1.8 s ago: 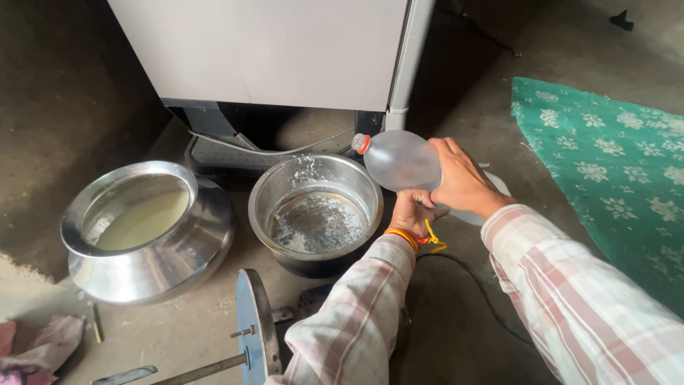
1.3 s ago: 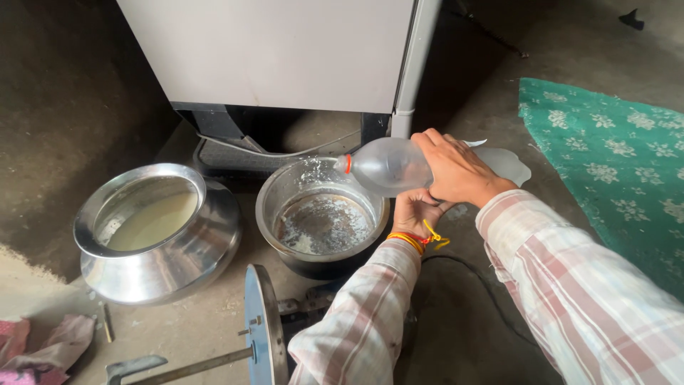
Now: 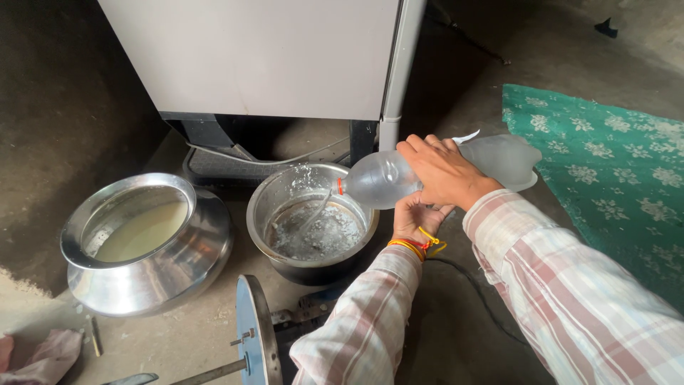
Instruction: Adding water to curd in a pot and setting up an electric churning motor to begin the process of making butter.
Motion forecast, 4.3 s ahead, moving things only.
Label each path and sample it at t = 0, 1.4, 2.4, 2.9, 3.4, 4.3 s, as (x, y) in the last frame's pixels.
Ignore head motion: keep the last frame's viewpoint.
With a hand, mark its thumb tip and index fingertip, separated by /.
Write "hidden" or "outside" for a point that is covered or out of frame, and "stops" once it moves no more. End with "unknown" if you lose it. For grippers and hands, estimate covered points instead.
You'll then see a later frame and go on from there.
clear plastic water bottle: (433, 173) (425, 168) (445, 182) (452, 183) (435, 187) (400, 179)
wide steel pot with blackened base: (312, 222) (312, 222) (312, 222) (312, 222) (312, 222) (292, 225)
left hand: (425, 195)/(435, 175) (423, 196)/(426, 180) (430, 200)/(416, 169) (421, 188)/(420, 168) (319, 187)/(324, 179) (241, 210)/(234, 218)
right hand: (418, 200)/(407, 160) (426, 186)/(421, 145) (427, 203)/(459, 171) (429, 224)/(441, 209) (386, 207)/(390, 209) (354, 211)/(362, 208)

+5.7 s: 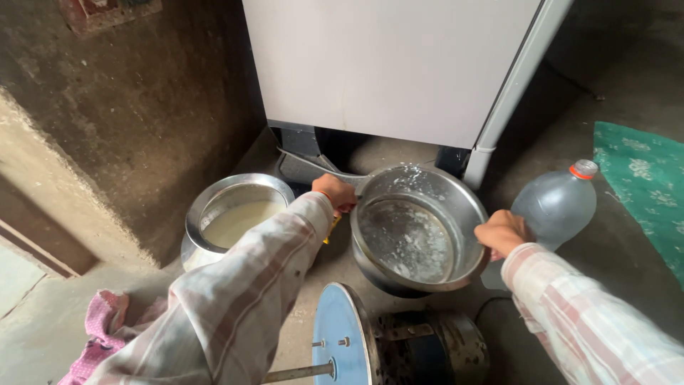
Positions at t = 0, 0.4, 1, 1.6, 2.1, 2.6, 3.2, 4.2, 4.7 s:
wide steel pot with blackened base: (417, 231) (402, 233) (409, 237) (413, 230) (411, 227) (381, 195) (341, 164) (299, 141) (309, 143)
left hand: (353, 201)/(348, 206) (337, 201)/(332, 206) (340, 207)/(335, 213) (344, 192)/(343, 202) (329, 232)/(337, 241) (323, 238)/(334, 247) (317, 234)/(327, 234) (323, 229)/(326, 231) (322, 223)/(329, 224)
right hand: (483, 235)/(486, 244) (469, 226)/(476, 234) (473, 221)/(482, 230) (486, 205)/(489, 208) (464, 168)/(463, 167) (409, 123)/(401, 118) (328, 89)/(323, 85) (203, 108)/(206, 104) (222, 102)/(222, 95)

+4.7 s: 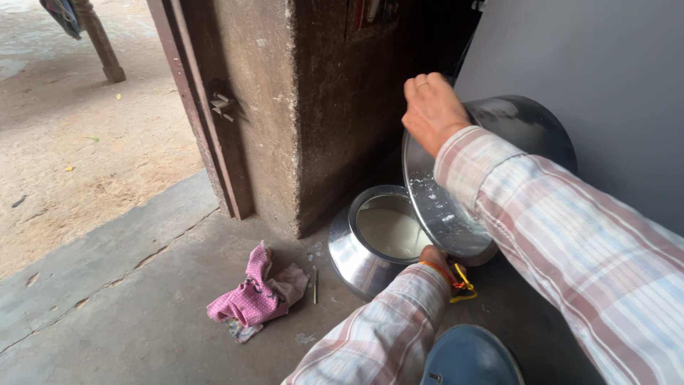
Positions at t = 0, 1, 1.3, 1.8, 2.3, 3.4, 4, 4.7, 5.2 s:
wide steel pot with blackened base: (486, 176) (547, 256) (551, 266) (571, 297) (567, 309) (556, 309) stops
electric churning motor with blue lid and cord: (470, 358) (470, 358) (470, 358) (470, 358) (470, 358) (470, 358) (470, 358) (470, 358) outside
left hand: (445, 249)/(453, 253) (462, 230)/(457, 238) (476, 234)/(471, 234) (501, 257)/(496, 254) (502, 270)/(495, 268) (525, 278)/(508, 260) (543, 330)/(533, 318) outside/(539, 366) outside
right hand: (435, 121)/(436, 114) (641, 231)/(635, 224) (630, 267)/(635, 258) (641, 300)/(652, 295) (642, 320)/(654, 316) (586, 311)/(589, 299) (589, 349)/(596, 346) outside outside

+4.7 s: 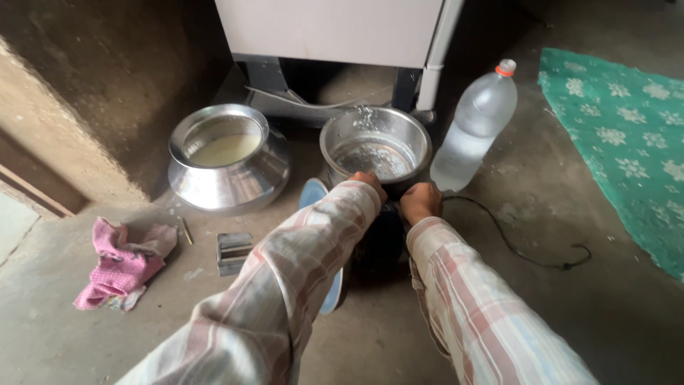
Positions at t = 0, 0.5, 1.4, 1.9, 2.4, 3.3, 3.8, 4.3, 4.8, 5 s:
electric churning motor with blue lid and cord: (376, 237) (384, 230) (380, 229) (382, 226) (381, 221) (384, 227) (388, 229) (392, 225) (410, 201) (410, 177)
left hand: (378, 193)/(371, 188) (386, 197)/(378, 190) (381, 205)/(376, 197) (381, 200)/(376, 195) (381, 197)/(375, 191) (385, 200)/(369, 199) (386, 203)/(374, 201) (386, 205)/(380, 200) (399, 171)/(402, 160) (396, 150)/(398, 140)
right hand: (408, 199)/(405, 196) (409, 208)/(409, 204) (411, 221)/(428, 218) (413, 216)/(437, 224) (408, 214)/(433, 238) (427, 222)/(406, 247) (434, 223)/(400, 226) (442, 218)/(407, 213) (462, 186)/(435, 187) (463, 157)/(442, 171)

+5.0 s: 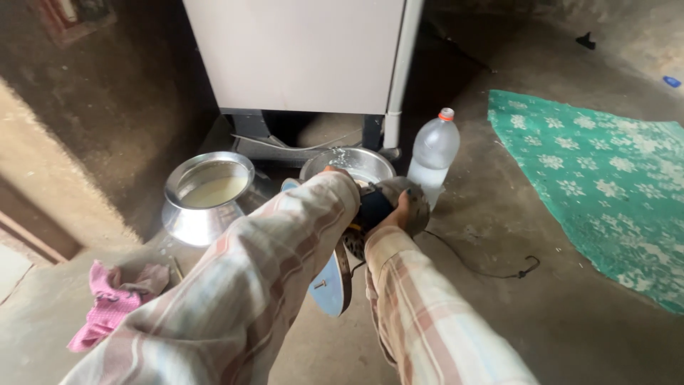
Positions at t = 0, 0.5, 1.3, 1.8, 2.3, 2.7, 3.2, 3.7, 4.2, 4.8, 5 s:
electric churning motor with blue lid and cord: (375, 212) (345, 138) (294, 103) (258, 82) (223, 82) (222, 75) (215, 39) (202, 45) (185, 61) (188, 86) (191, 93)
left hand: (348, 191)/(351, 182) (313, 140)/(312, 137) (262, 89)/(261, 115) (216, 74)/(225, 104) (175, 79)/(194, 110) (174, 72)/(192, 101) (161, 37)/(184, 69) (150, 48)/(170, 82) (143, 80)/(160, 103) (151, 110)/(166, 128) (154, 115)/(171, 132)
right hand: (409, 193)/(397, 206) (381, 109)/(358, 125) (306, 60)/(309, 84) (257, 39)/(276, 64) (217, 48)/(250, 54) (211, 37)/(241, 42) outside/(236, 2) (185, 4)/outside (167, 27)/(208, 9) (177, 64)/(210, 35) (186, 77)/(212, 44)

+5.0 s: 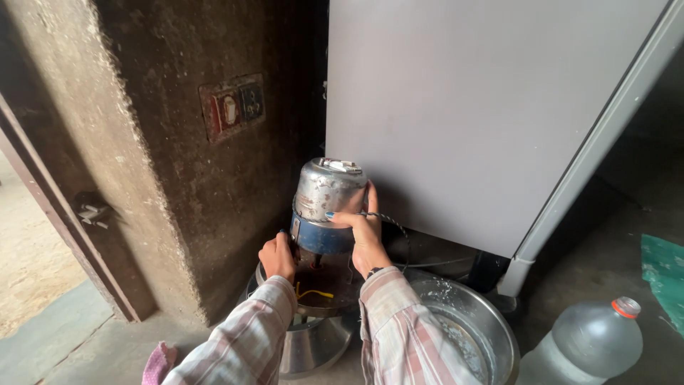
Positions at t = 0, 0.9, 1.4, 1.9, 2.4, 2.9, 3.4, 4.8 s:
electric churning motor with blue lid and cord: (325, 220) (308, 244) (299, 253) (301, 254) (295, 253) (298, 248) (298, 251) (300, 254)
left hand: (281, 230)/(290, 247) (267, 251)/(279, 267) (260, 260)/(274, 280) (262, 262)/(263, 277) (245, 239)/(248, 256) (249, 230)/(250, 245) (251, 222)/(253, 230) (257, 221)/(259, 222)
right hand: (333, 219)/(363, 178) (316, 247)/(346, 194) (305, 253)/(334, 200) (310, 257)/(343, 213) (366, 267)/(354, 268) (410, 283)/(390, 298) (407, 255)/(398, 255) (359, 192)/(357, 189)

